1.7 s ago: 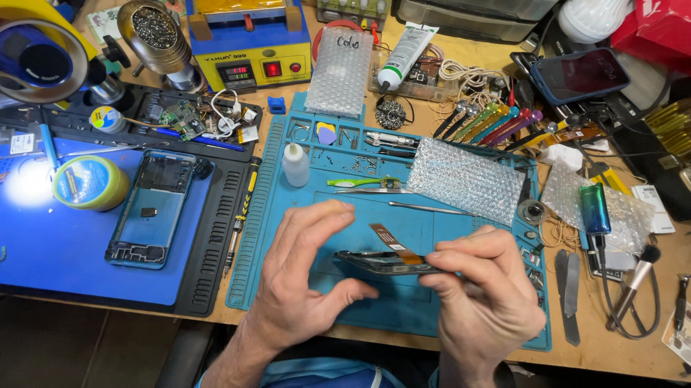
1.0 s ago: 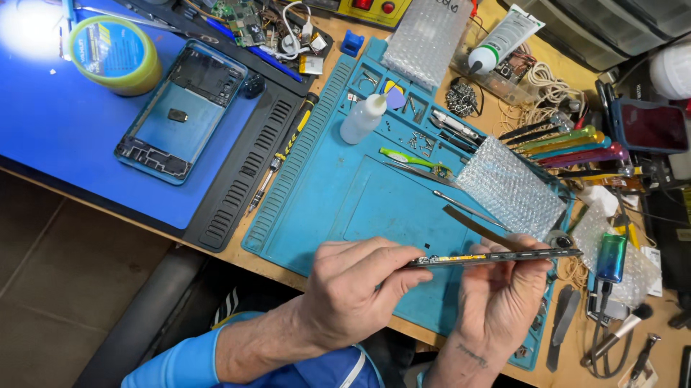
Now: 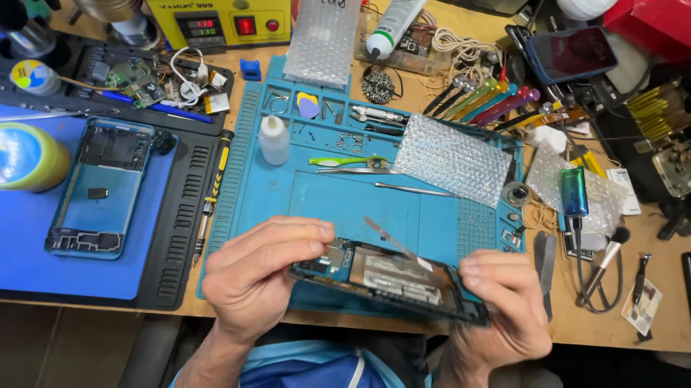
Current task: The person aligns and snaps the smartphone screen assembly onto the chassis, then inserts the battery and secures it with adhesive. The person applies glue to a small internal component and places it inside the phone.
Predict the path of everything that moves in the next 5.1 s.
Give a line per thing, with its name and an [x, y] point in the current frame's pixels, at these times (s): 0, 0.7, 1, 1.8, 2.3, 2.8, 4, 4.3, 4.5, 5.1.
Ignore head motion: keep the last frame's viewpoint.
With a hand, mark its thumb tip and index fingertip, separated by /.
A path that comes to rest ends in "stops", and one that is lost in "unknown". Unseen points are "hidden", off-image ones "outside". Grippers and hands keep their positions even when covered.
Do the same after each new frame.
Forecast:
open smartphone chassis with orange flex cable: [389, 280] [368, 295] [374, 324] [480, 274] [496, 251] [504, 249] [508, 239] [523, 246] [504, 230] [514, 253]
pale green phone battery: hidden hidden hidden outside outside outside outside outside [580, 106] [520, 244]
left hand: [306, 243]/[321, 256] [308, 242]/[329, 258] [323, 266]/[337, 279] outside outside outside outside outside [526, 83]/[581, 53] [455, 224]/[440, 202]
right hand: [470, 281]/[468, 281] [462, 294]/[366, 267] [477, 312]/[353, 312] [542, 266]/[429, 252] [558, 246]/[460, 219] [565, 244]/[465, 221] [579, 237]/[450, 222] [594, 245]/[500, 205] [564, 240]/[485, 192] [567, 299]/[477, 229]

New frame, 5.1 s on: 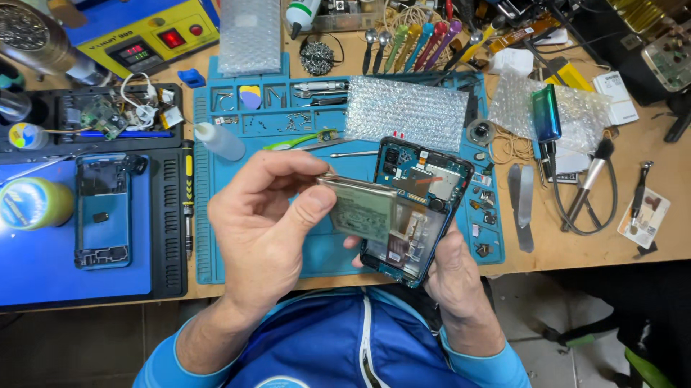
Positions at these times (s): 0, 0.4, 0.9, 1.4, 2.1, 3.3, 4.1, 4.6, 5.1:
open smartphone chassis with orange flex cable: [419, 207] [415, 196] [417, 195] [413, 195] [420, 205] [374, 185] [314, 184] [302, 214] [294, 211]
pale green phone battery: [362, 210] [402, 215] [400, 207] [390, 211] [398, 222] [364, 198] [332, 194] [323, 216] [316, 215]
left hand: [332, 198]/[323, 179] [374, 198]/[375, 182] [384, 205]/[386, 188] [352, 202]/[357, 179] [374, 199]/[385, 196] [356, 216]/[373, 200] [336, 223]/[334, 204] [336, 243]/[325, 222] [325, 243]/[311, 214]
right hand: [452, 244]/[397, 188] [458, 226]/[404, 184] [429, 243]/[414, 183] [429, 232]/[397, 181] [424, 239]/[417, 194] [406, 196]/[383, 159] [375, 231]/[397, 238] [358, 232]/[390, 226] [367, 227]/[390, 226]

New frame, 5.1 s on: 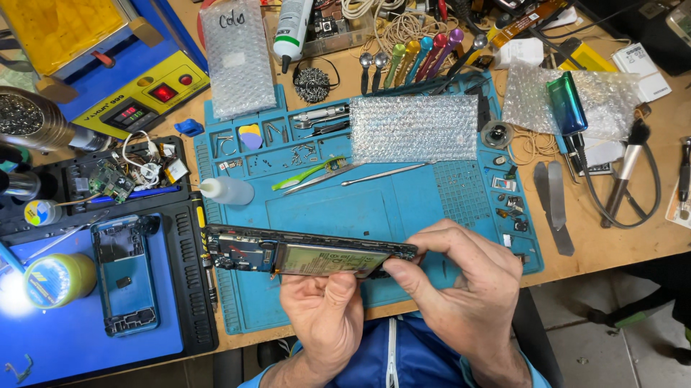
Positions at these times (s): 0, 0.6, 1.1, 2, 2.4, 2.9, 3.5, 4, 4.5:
open smartphone chassis with orange flex cable: [309, 253] [320, 252] [320, 255] [315, 263] [313, 257] [317, 271] [314, 259] [322, 213] [345, 222]
pale green phone battery: [333, 261] [339, 261] [344, 262] [340, 269] [338, 264] [343, 274] [339, 267] [335, 226] [347, 240]
left hand: [346, 281]/[327, 250] [350, 280]/[340, 242] [359, 280]/[349, 258] [360, 282]/[355, 271] [357, 281]/[349, 265] [362, 287]/[364, 286] [358, 286]/[356, 276] [340, 256]/[343, 217] [333, 265]/[353, 225]
right hand: [388, 261]/[413, 256] [394, 261]/[417, 261] [402, 259]/[413, 256] [394, 259]/[406, 259] [389, 261]/[401, 257] [395, 259]/[403, 259] [390, 264]/[401, 263] [397, 260]/[390, 228] [363, 268]/[377, 182]

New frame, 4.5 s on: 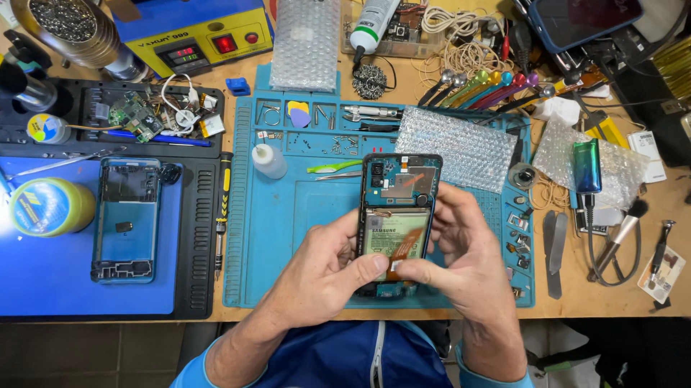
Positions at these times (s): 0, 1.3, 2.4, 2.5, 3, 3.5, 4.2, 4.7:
open smartphone chassis with orange flex cable: [395, 224] [408, 230] [404, 239] [404, 240] [406, 244] [402, 239] [414, 232] [420, 232]
pale green phone battery: [393, 242] [391, 249] [388, 263] [388, 263] [389, 266] [387, 261] [401, 265] [403, 260]
left hand: [389, 263]/[404, 229] [400, 270]/[375, 264] [391, 275]/[368, 278] [388, 278]/[371, 279] [389, 283]/[373, 281] [388, 275]/[369, 275] [397, 239]/[388, 219] [405, 237]/[397, 223]
right hand: [398, 272]/[426, 193] [413, 229]/[432, 223] [420, 243]/[426, 220] [421, 243]/[426, 225] [421, 251]/[427, 237] [413, 242]/[424, 225] [405, 253]/[418, 224] [410, 247]/[430, 242]

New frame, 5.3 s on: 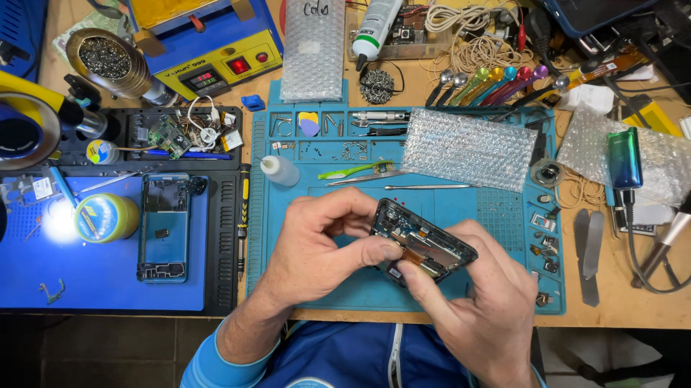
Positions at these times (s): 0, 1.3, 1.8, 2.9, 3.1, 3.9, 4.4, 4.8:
open smartphone chassis with orange flex cable: [419, 245] [431, 249] [431, 247] [437, 257] [439, 255] [439, 258] [445, 261] [446, 264]
pale green phone battery: [401, 268] hidden hidden [412, 274] [417, 276] [422, 284] hidden hidden
left hand: [398, 255]/[388, 234] [410, 257]/[402, 252] [411, 252]/[372, 216] [415, 274]/[392, 222] [407, 280]/[389, 245] [420, 277]/[408, 266] [432, 280]/[418, 268] [435, 284]/[423, 270]
right hand: [409, 262]/[430, 259] [417, 265]/[434, 259] [419, 267]/[437, 259] [420, 277]/[444, 271] [427, 271]/[447, 265] [422, 275]/[447, 272] [424, 278]/[448, 271] [425, 279]/[448, 266]

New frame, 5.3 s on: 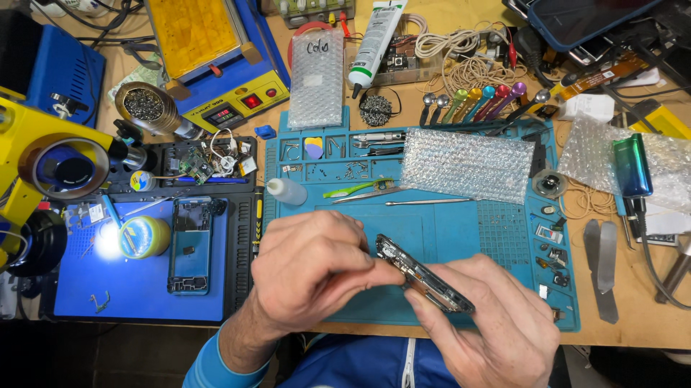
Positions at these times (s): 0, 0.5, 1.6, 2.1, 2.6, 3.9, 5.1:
open smartphone chassis with orange flex cable: [423, 275] [425, 275] [408, 254] [401, 270] [377, 280] [407, 245] [410, 242]
pale green phone battery: hidden hidden [394, 274] [388, 290] [366, 285] [401, 246] [400, 243]
left hand: [401, 280]/[370, 267] [408, 284]/[394, 247] [398, 288]/[386, 282] [387, 331]/[391, 276] [348, 304]/[360, 277] [374, 267]/[360, 230] [373, 261]/[365, 253]
right hand: [410, 290]/[429, 274] [421, 290]/[436, 277] [405, 250]/[434, 238] [406, 261]/[441, 249] [428, 298]/[439, 259] [468, 276]/[456, 231] [460, 269]/[463, 259]

